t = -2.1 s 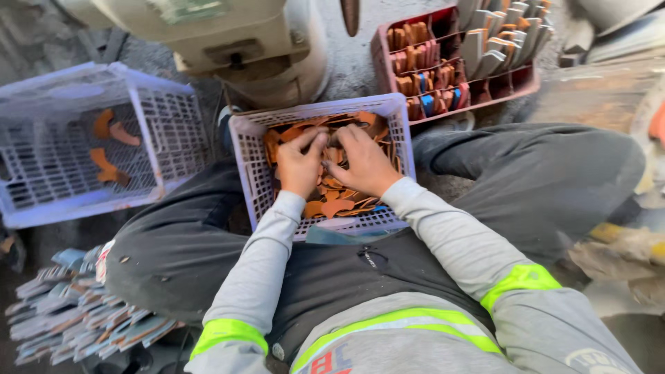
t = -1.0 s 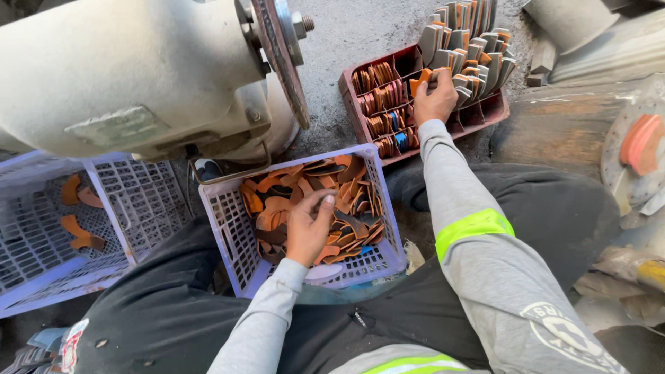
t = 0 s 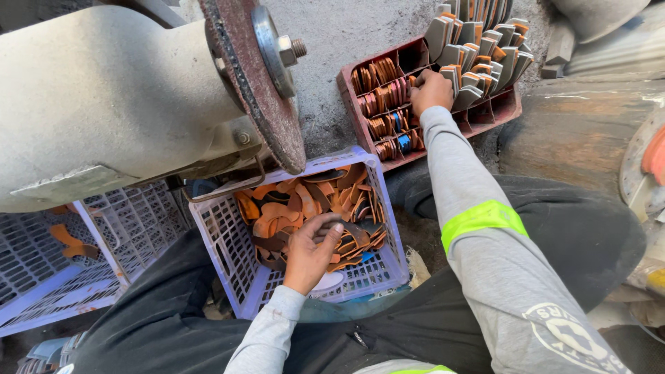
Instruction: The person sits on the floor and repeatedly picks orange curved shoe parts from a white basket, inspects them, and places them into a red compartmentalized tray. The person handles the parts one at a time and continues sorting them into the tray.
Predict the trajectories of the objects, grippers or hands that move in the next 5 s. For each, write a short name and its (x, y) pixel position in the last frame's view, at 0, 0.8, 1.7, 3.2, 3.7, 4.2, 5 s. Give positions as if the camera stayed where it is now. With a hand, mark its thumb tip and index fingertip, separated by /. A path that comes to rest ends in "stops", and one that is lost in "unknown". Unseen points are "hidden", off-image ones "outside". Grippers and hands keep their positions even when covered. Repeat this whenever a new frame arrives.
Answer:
dark-faced curved shoe part: (330, 228) (331, 235) (226, 216) (277, 227) (238, 213) hidden hidden
left hand: (341, 229)/(338, 217) (343, 239)/(338, 224) (233, 210)/(230, 200) (262, 224)/(266, 195) (249, 212)/(241, 199) (264, 213)/(259, 207) (302, 208)/(298, 197)
right hand: (411, 87)/(416, 82) (411, 97)/(408, 84) (337, 156)/(339, 155) (304, 260)/(298, 237) (323, 192)/(319, 166) (316, 250)/(307, 234) (314, 187)/(322, 185)

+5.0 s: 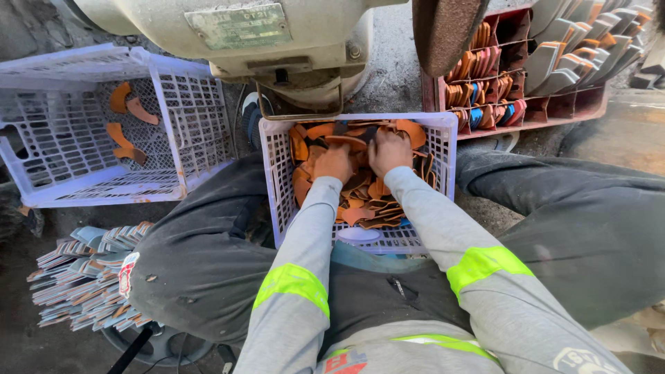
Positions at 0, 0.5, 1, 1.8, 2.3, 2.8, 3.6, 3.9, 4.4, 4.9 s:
wide orange curved shoe part: hidden hidden hidden (428, 132) (421, 128) (428, 127) (425, 131) (386, 136) (373, 152) (360, 154)
tan-orange curved shoe part: hidden hidden hidden hidden hidden hidden hidden (368, 133) (367, 149) (355, 155)
blue-gray shoe part: hidden hidden hidden hidden hidden hidden hidden hidden (344, 197) (335, 179)
left hand: (352, 161)/(350, 150) (363, 128)/(354, 115) (343, 158)/(342, 160) (344, 156)/(335, 136) (356, 156)/(356, 148) (334, 147)/(333, 145) (386, 144)/(372, 142) (378, 154)/(364, 147) (361, 148)/(363, 147) (344, 134)/(344, 115)
right hand: (371, 142)/(378, 142) (391, 134)/(393, 132) (388, 134)/(384, 125) (429, 136)/(428, 131) (427, 133)/(426, 128) (436, 131)/(434, 129) (439, 120)/(422, 116) (393, 158)/(389, 129) (380, 186)/(374, 147) (372, 196)/(364, 150)

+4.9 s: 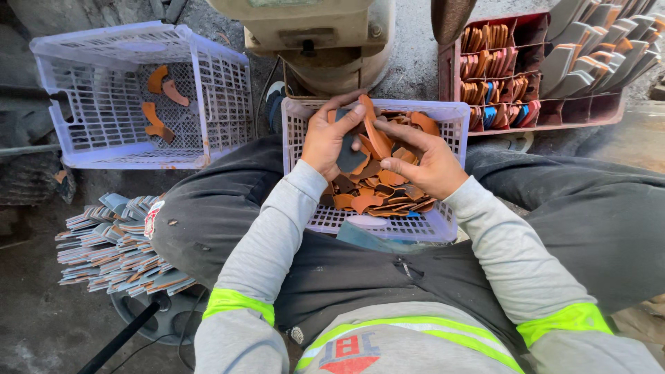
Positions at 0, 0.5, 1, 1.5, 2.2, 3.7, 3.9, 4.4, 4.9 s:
wide orange curved shoe part: (374, 129) (377, 126) (428, 99) (404, 114) (374, 122) (372, 137) (372, 136) (378, 130) (410, 126)
tan-orange curved shoe part: (370, 129) (374, 127) (384, 117) (392, 99) (371, 123) (369, 137) (369, 136) (375, 130) (408, 128)
blue-gray shoe part: (349, 153) (352, 150) (349, 151) (359, 162) (350, 149) (347, 149) (347, 149) hidden hidden
left hand: (361, 108)/(362, 93) (357, 108)/(364, 92) (355, 102)/(361, 99) (364, 107)/(372, 99) (355, 102)/(363, 87) (358, 109)/(366, 108) (358, 109)/(366, 107) (377, 114)/(378, 98) (374, 105)/(368, 97)
right hand: (383, 168)/(379, 124) (384, 167)/(385, 130) (450, 106)/(440, 111) (418, 117)/(419, 117) (383, 157)/(390, 132) (389, 152)/(377, 140) (381, 162)/(376, 141) (389, 157)/(388, 129) (423, 122)/(426, 107)

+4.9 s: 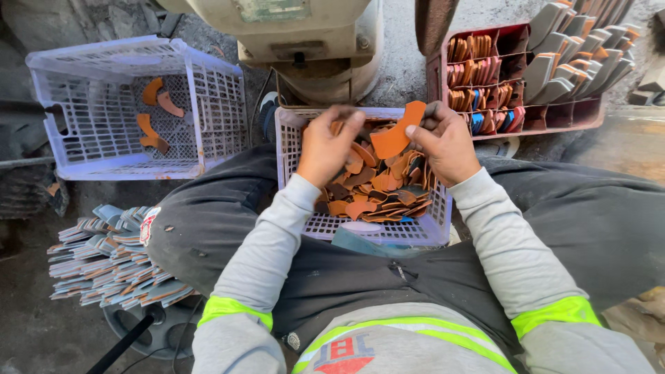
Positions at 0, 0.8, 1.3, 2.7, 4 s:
wide orange curved shoe part: (399, 133) (389, 145) (411, 155) (506, 67) hidden
tan-orange curved shoe part: (397, 135) (387, 146) (409, 156) (504, 67) hidden
left hand: (364, 113)/(358, 107) (367, 131)/(374, 110) (399, 174)/(399, 165) (381, 177)/(382, 148) (334, 157)/(337, 136)
right hand: (411, 129)/(414, 115) (404, 175)/(396, 166) (420, 151)/(424, 140) (502, 71)/(511, 68) (382, 194)/(378, 185)

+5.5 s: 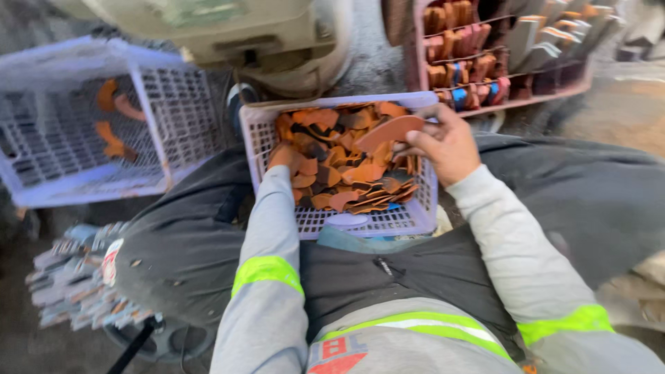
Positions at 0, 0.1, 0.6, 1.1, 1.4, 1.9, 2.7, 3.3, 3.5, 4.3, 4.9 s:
pinkish-brown curved shoe part: (389, 132) (384, 135) (381, 122) (400, 120) (392, 132) (367, 141) (415, 154) (333, 154) (329, 149) (342, 154) (326, 148)
stack of pink curved shoe parts: hidden outside outside outside outside outside outside (363, 156) (370, 141) (354, 145) (368, 166)
left hand: (309, 164)/(291, 142) (305, 159)/(294, 141) (301, 151)/(298, 139) (386, 106)/(392, 79) (381, 115)/(390, 92) (369, 124)/(373, 111) (418, 132)/(426, 121) (315, 134)/(318, 118) (312, 128)/(320, 113) (334, 129)/(340, 112) (305, 118)/(314, 116)
right hand: (411, 134)/(413, 119) (404, 129)/(408, 112) (400, 125)/(404, 114) (408, 150)/(419, 143) (440, 157)/(460, 138) outside outside (374, 165)/(361, 136) (376, 156)/(368, 127) (351, 166)/(358, 135) (359, 175)/(352, 135)

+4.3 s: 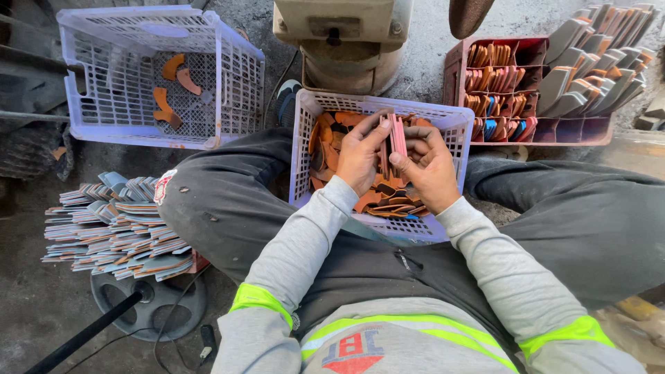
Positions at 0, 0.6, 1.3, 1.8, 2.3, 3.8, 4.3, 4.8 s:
pinkish-brown curved shoe part: (384, 148) (366, 146) (390, 179) hidden hidden hidden hidden hidden
stack of pink curved shoe parts: (398, 140) (406, 165) (438, 211) (450, 157) (483, 118) (523, 86) hidden hidden
left hand: (384, 122)/(391, 111) (353, 115)/(361, 116) (394, 153)/(398, 146) (429, 176)/(431, 129) (430, 160)/(412, 112) (422, 180)/(412, 177) (420, 146)/(418, 141) (391, 136)/(392, 136)
right hand: (394, 156)/(405, 131) (398, 167)/(396, 134) (419, 224)/(417, 195) (426, 161)/(441, 167) (504, 100)/(513, 110) (518, 82)/(531, 80) (456, 130)/(481, 75) (402, 143)/(396, 84)

